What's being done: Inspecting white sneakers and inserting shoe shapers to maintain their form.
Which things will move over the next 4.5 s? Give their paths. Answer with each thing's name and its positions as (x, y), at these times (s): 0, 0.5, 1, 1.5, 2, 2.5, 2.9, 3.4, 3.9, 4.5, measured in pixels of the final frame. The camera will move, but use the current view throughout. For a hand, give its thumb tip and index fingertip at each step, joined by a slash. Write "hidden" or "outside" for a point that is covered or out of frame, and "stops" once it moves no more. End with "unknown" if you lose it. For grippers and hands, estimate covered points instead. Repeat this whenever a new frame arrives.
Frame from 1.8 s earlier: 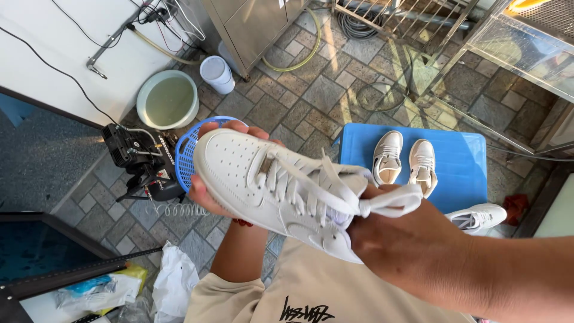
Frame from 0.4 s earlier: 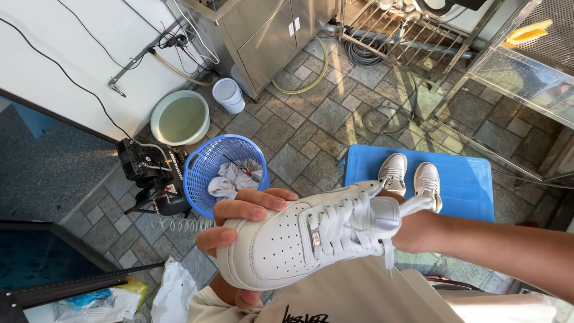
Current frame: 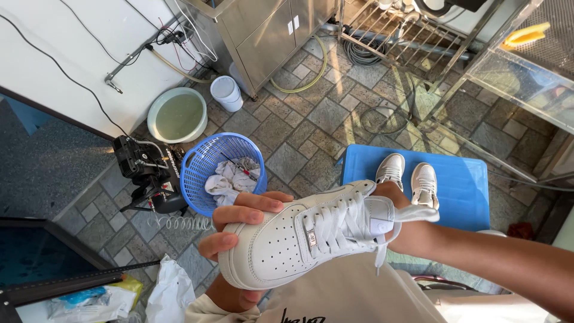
white leather sneaker: (309, 233) (311, 208) (306, 220) (312, 226) (322, 233) (332, 243) (340, 236) (329, 226) (313, 231) (314, 224)
left hand: (250, 302)/(230, 238) (227, 174)/(251, 137) (247, 146)/(284, 138) (259, 147)/(295, 144) (274, 148)/(302, 153) (280, 153)/(308, 154) (279, 147)/(305, 149) (274, 147)/(284, 153) (268, 141)/(305, 141) (271, 143)/(313, 141)
right hand: (367, 228)/(358, 218) (379, 240)/(369, 233) (368, 232)/(342, 215) (378, 242)/(375, 243) (372, 247)/(355, 241) (368, 264)/(374, 257) (401, 226)/(396, 225) (365, 254)/(390, 245) (381, 264)/(356, 244) (337, 203)/(328, 143)

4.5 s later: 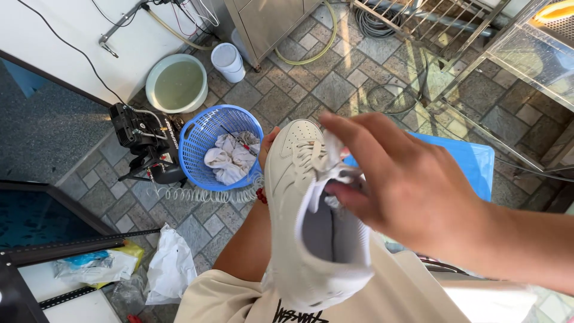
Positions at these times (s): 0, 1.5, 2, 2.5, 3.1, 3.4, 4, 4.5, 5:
white leather sneaker: (312, 211) (361, 183) (367, 211) (348, 233) (350, 238) (351, 242) (356, 245) (348, 253) (347, 246)
left hand: (271, 125)/(316, 125) (262, 152)/(284, 129) (261, 169)/(278, 157) (298, 247)/(290, 203) (298, 244)/(296, 206) (305, 247)/(304, 210) (308, 256)/(307, 218) (301, 259)/(299, 224) (307, 251)/(315, 223)
right hand: (337, 192)/(331, 126) (397, 218)/(378, 210) (349, 262)/(342, 233) (350, 280)/(342, 259) (369, 296)/(349, 264) (371, 305)/(350, 269) (367, 302)/(348, 266) (358, 312)/(336, 271) (378, 286)/(347, 249)

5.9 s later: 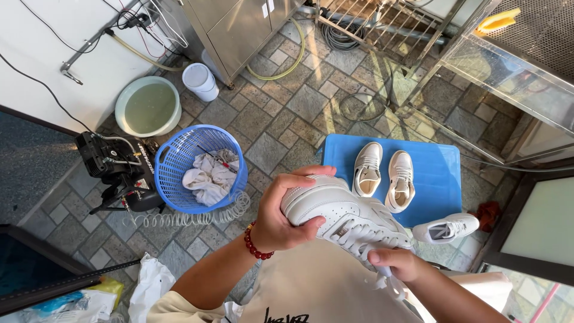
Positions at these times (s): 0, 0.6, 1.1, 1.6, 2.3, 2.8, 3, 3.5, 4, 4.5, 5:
white leather sneaker: (345, 220) (341, 214) (353, 216) (352, 216) (336, 204) (344, 203) (346, 205) (345, 222) (332, 205) (325, 204) (326, 205)
left hand: (323, 220)/(312, 184) (309, 206)/(301, 184) (319, 232)/(305, 205) (321, 218)/(311, 195) (302, 177)/(307, 152) (314, 155)/(321, 141) (312, 151)/(321, 142) (317, 164)/(329, 157) (296, 167)/(311, 154) (284, 170)/(297, 154) (272, 167)/(286, 152)
right hand: (374, 255)/(345, 224) (370, 268)/(349, 235) (378, 268)/(367, 236) (397, 260)/(380, 233) (393, 225)/(369, 214) (402, 230)/(363, 219) (407, 229)/(365, 220) (392, 253)/(356, 243) (378, 243)/(373, 234) (372, 245)/(366, 242) (373, 251)/(372, 232)

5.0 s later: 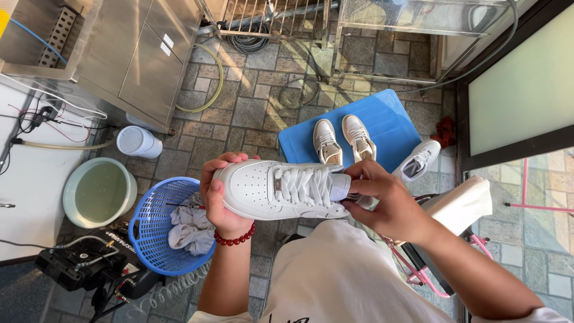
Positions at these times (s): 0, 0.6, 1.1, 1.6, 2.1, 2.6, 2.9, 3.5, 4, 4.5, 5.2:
white leather sneaker: (285, 190) (274, 184) (280, 188) (273, 186) (273, 183) (304, 185) (322, 191) (404, 99) (371, 129) (345, 155) (341, 168)
white leather sneaker: (417, 161) (417, 161) (417, 161) (417, 161) (417, 161) (417, 161) (417, 161) (417, 161) (417, 161) (417, 161) (425, 111)
white plastic shoe shaper: (314, 171) (314, 171) (314, 171) (314, 171) (314, 171) (314, 171) (314, 171) (314, 171) (314, 171) (290, 176) (302, 241)
left hand: (219, 182)/(225, 163) (211, 191)/(213, 170) (217, 197)/(220, 179) (230, 217)/(237, 162) (252, 207)/(264, 173) (272, 183)/(291, 167) (294, 181)/(314, 175) (287, 225)/(287, 228) (310, 155)/(297, 148) (289, 148)/(283, 136) (311, 199)/(302, 189)
right hand: (345, 208)/(337, 192) (337, 168)/(320, 172) (328, 174)/(321, 181) (327, 174)/(305, 172) (322, 179)/(313, 182) (328, 234)/(340, 184) (341, 228)/(354, 203) (395, 118)/(407, 112) (379, 145)/(389, 138) (370, 159)/(368, 150) (419, 126)/(437, 118)

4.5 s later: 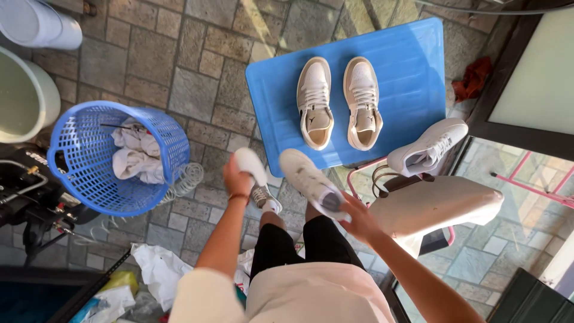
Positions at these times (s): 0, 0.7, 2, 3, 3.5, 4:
white leather sneaker: (428, 147) (434, 162) outside outside outside outside
white plastic shoe shaper: (250, 166) (247, 259) (225, 231) (206, 245) (200, 242) (229, 239)
left hand: (240, 171)/(233, 152) (252, 276)/(245, 256) outside outside outside outside
right hand: (339, 220)/(339, 208) (418, 180)/(445, 180) outside outside outside outside/(279, 312)

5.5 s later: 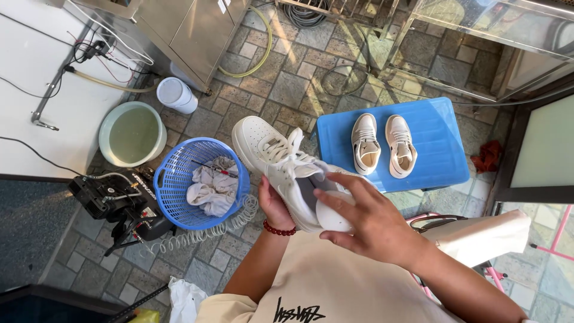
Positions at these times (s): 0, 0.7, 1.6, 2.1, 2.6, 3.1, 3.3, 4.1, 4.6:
white leather sneaker: (287, 172) (268, 175) (271, 175) (291, 179) (306, 190) (304, 191) (306, 191) (300, 189) (307, 191)
white plastic shoe shaper: (335, 212) (324, 198) (299, 194) (298, 185) hidden hidden hidden hidden hidden
left hand: (260, 175)/(281, 155) (253, 191)/(267, 160) (250, 182)/(271, 158) (261, 167)/(295, 154) (285, 163)/(314, 157) (282, 164)/(310, 160) (284, 166)/(312, 160) (278, 165)/(307, 157) (286, 166)/(314, 161)
right hand: (327, 240)/(316, 196) (327, 219)/(324, 186) (311, 213)/(317, 184) (321, 206)/(313, 197) (345, 193)/(316, 179) (348, 204)/(321, 188) (353, 197)/(324, 182) (335, 218)/(309, 211) (352, 206)/(347, 204)

